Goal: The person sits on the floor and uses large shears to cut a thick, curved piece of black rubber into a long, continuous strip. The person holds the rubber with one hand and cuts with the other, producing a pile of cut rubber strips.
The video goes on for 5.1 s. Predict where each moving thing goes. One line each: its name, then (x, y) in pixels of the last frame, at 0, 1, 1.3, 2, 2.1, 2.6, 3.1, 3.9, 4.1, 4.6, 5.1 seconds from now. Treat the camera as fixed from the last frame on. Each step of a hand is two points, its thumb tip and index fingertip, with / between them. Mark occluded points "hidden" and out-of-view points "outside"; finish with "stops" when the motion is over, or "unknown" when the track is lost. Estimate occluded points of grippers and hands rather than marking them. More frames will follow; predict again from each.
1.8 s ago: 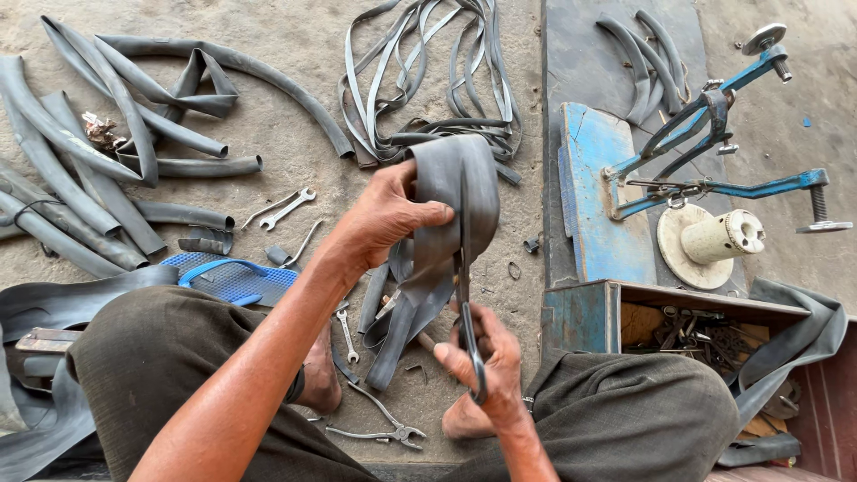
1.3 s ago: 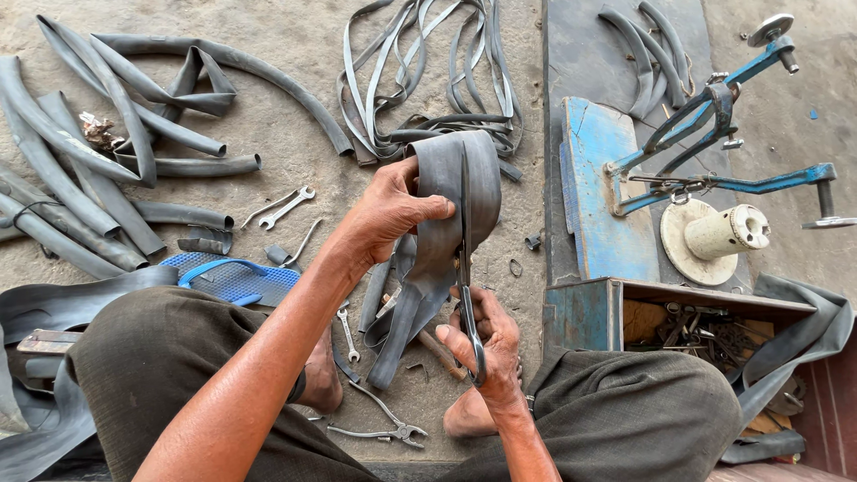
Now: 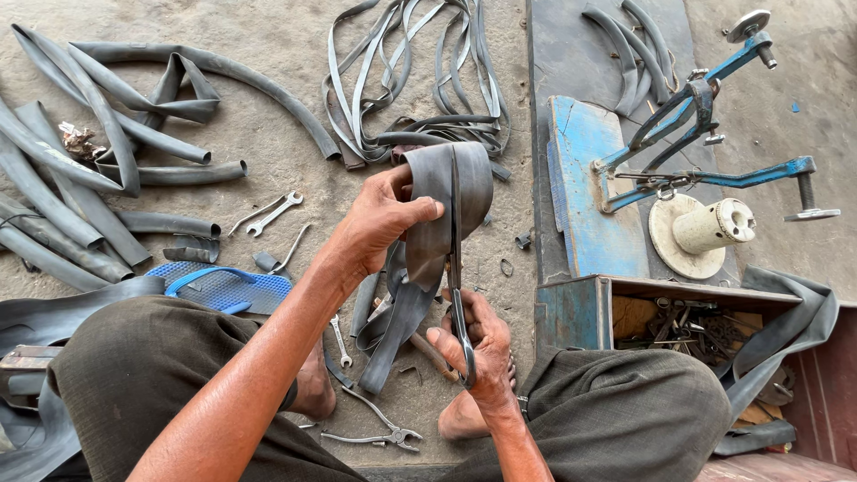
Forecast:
large metal shears: (455, 272) (448, 285) (457, 279) (449, 288) (447, 290) (454, 282) (449, 285) (460, 288) (458, 290) (461, 280) (462, 282)
wide dark grey rubber strip: (437, 214) (423, 195) (439, 216) (422, 210) (418, 208) (435, 219) (429, 216) (441, 217) (439, 209) stops
left hand: (440, 209)/(446, 175) (427, 191)/(427, 153) (442, 223)/(447, 184) (423, 187)/(424, 173) (422, 186)/(427, 167) (437, 215)/(446, 180) (428, 193)/(433, 183) (425, 174)/(436, 177) (433, 184)/(435, 155) (444, 198)/(443, 151) (442, 200)/(442, 155)
right hand: (430, 335)/(446, 293) (421, 347)/(440, 305) (432, 336)/(445, 295) (426, 351)/(443, 309) (421, 354)/(439, 309) (428, 345)/(442, 303) (428, 346)/(444, 308) (436, 354)/(451, 309) (434, 356)/(449, 309) (440, 351)/(450, 300) (438, 346)/(452, 301)

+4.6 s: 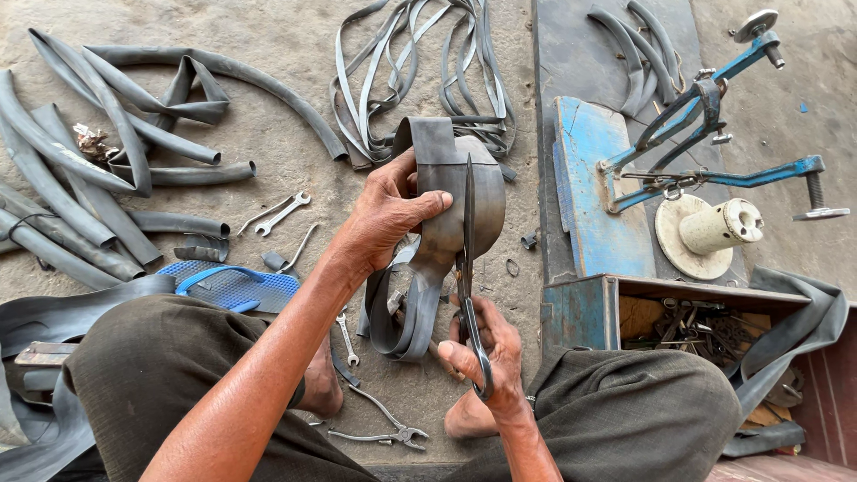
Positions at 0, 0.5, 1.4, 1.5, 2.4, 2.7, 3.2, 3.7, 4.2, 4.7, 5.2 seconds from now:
large metal shears: (466, 281) (467, 284) (471, 279) (472, 279) (471, 281) (470, 280) (523, 256) (523, 263) (508, 262) (497, 258) (500, 252)
wide dark grey rubber strip: (450, 208) (450, 207) (457, 212) (457, 212) (459, 217) (456, 216) (415, 184) (436, 46) (410, 218) (422, 230) (443, 231)
left hand: (450, 200)/(449, 154) (448, 201)/(448, 157) (456, 230)/(463, 191) (453, 226)/(458, 195) (461, 223)/(465, 192) (458, 223)/(463, 197) (432, 98)/(431, 99) (416, 77)/(403, 76) (421, 279)/(421, 276) (428, 242)/(435, 240) (437, 214)/(447, 217)
right hand: (445, 351)/(455, 301) (444, 347)/(457, 303) (447, 341)/(461, 299) (448, 342)/(462, 300) (450, 342)/(460, 301) (449, 340)/(460, 303) (488, 311)/(501, 283) (490, 309)/(504, 284) (480, 299)/(491, 284) (472, 292)/(480, 269) (484, 301)/(478, 276)

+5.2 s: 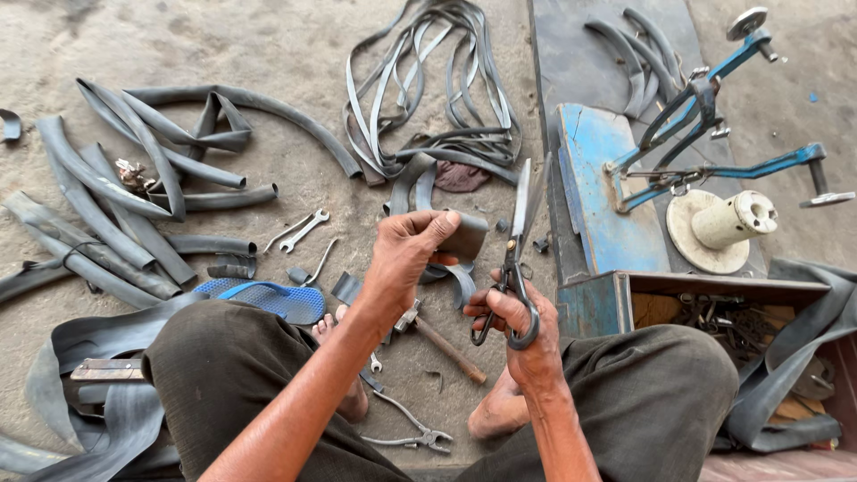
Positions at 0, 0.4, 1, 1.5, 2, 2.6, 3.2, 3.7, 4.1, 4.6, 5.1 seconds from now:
large metal shears: (514, 252) (501, 262) (498, 270) (487, 285) (477, 287) (490, 270) (456, 293) (444, 299) (472, 289) (463, 299) (460, 293)
wide dark grey rubber strip: (458, 234) (466, 283) (452, 296) (447, 311) (444, 317) (451, 302) (440, 317) (441, 324) (440, 315) (445, 343) (441, 310)
left hand: (451, 219)/(461, 221) (465, 279)/(469, 289) (455, 306)/(451, 320) (451, 319)/(445, 331) (448, 322)/(438, 318) (456, 316)/(458, 315) (450, 346)/(442, 346) (443, 335)/(444, 354) (450, 325)/(442, 324) (452, 359)/(448, 354) (427, 291)/(435, 279)
right hand: (501, 298)/(495, 276) (499, 289)/(475, 284) (488, 296)/(479, 293) (475, 311)/(472, 307) (467, 325)/(472, 302) (470, 321)/(487, 282) (450, 343)/(458, 312) (451, 352)/(451, 314) (460, 329)/(466, 306) (456, 339)/(460, 320) (460, 337)/(457, 308)

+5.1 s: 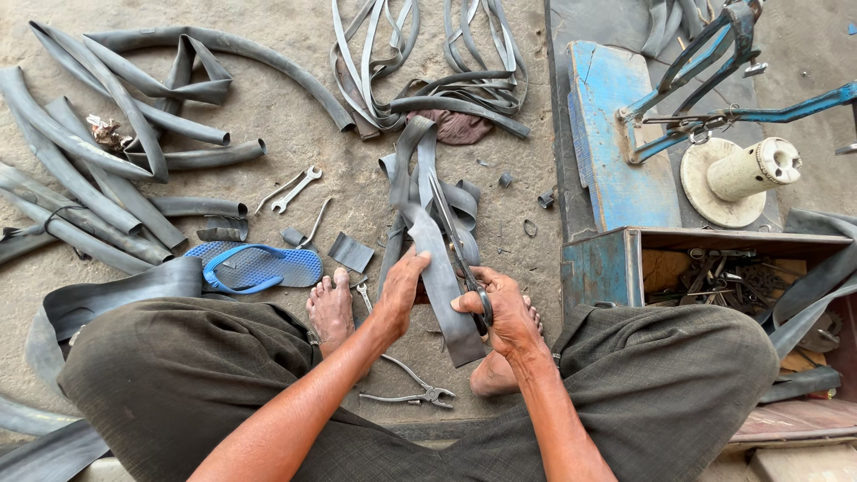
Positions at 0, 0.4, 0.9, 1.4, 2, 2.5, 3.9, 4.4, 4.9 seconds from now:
large metal shears: (459, 257) (476, 235) (518, 207) (528, 214) (508, 318) (493, 294) stops
wide dark grey rubber strip: (439, 274) (454, 261) (484, 275) (484, 270) (464, 201) (470, 200) (465, 193) stops
left hand: (424, 254)/(433, 241) (449, 224)/(444, 210) (477, 288)/(479, 297) (483, 265)/(485, 266) (464, 222)/(459, 181) (472, 229)/(463, 168) (465, 228)/(447, 159) stops
right hand: (460, 303)/(456, 272) (468, 291)/(472, 249) (499, 261)/(509, 227) (510, 265)/(515, 233) (502, 386)/(489, 330) (488, 375)/(490, 315) (480, 361)/(485, 308) (484, 362)/(489, 312) (484, 366)/(493, 316)

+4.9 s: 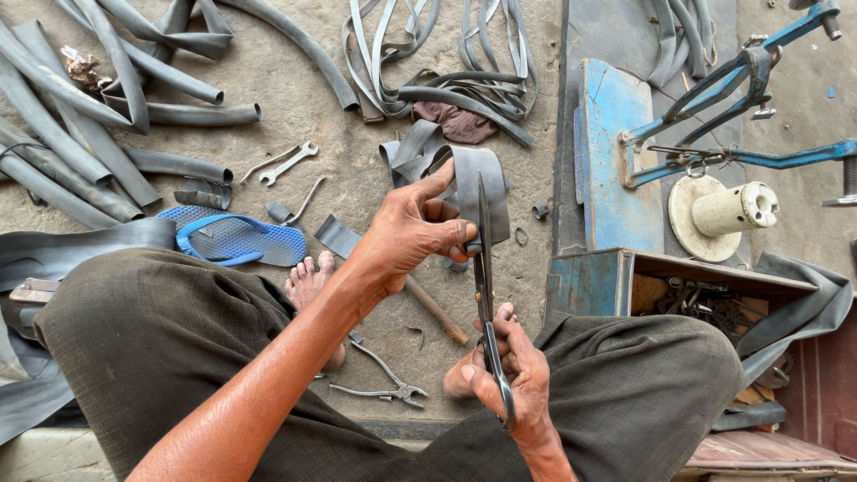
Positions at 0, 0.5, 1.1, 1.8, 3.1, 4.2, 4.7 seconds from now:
large metal shears: (485, 295) (481, 294) (483, 285) (479, 283) (561, 196) (487, 322) (488, 324)
wide dark grey rubber strip: (477, 191) (475, 200) (475, 202) (475, 199) (483, 236) (468, 182) (467, 181)
left hand: (472, 228)/(461, 159) (471, 231)/(470, 169) (466, 215)/(461, 216) (467, 226)/(453, 213) (475, 232)/(467, 185) (461, 189)/(470, 173) (455, 193)/(465, 164)
right hand: (470, 370)/(482, 321) (466, 369)/(478, 319) (461, 352)/(479, 311) (452, 348)/(483, 306) (525, 250)/(535, 215) (483, 406)/(483, 343) (493, 405)/(483, 354)

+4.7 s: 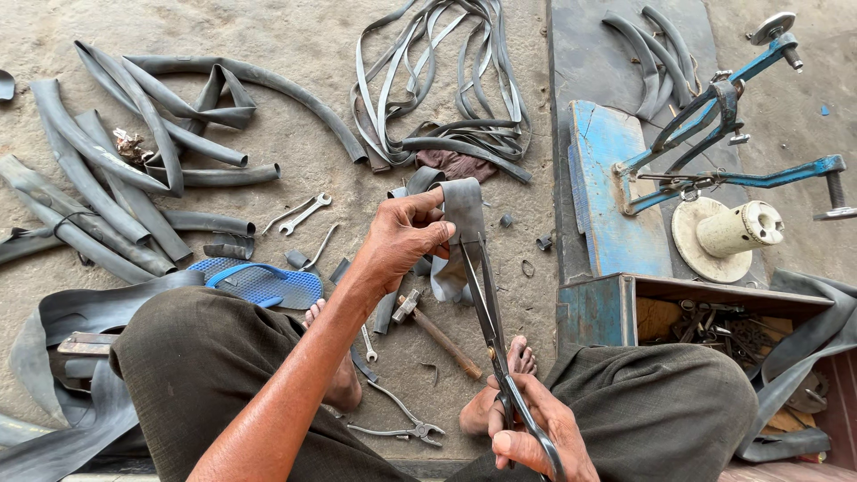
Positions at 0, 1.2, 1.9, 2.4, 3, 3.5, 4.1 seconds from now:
large metal shears: (495, 351) (494, 321) (496, 317) (494, 321) (494, 323) (495, 326) (494, 335)
wide dark grey rubber strip: (463, 217) (483, 244) (485, 249) (482, 253) (482, 251) (483, 253) (478, 248)
left hand: (453, 228)/(461, 202) (479, 270)/(468, 207) (486, 277)/(472, 214) (480, 280)/(470, 216) (480, 281)/(463, 214) (480, 285)/(465, 219) (472, 263)/(468, 207)
right hand: (505, 429)/(494, 382) (484, 390)/(485, 344) (488, 388)/(488, 345) (486, 392)/(493, 346) (487, 395)/(491, 347) (483, 396)/(494, 352) (480, 404)/(491, 360)

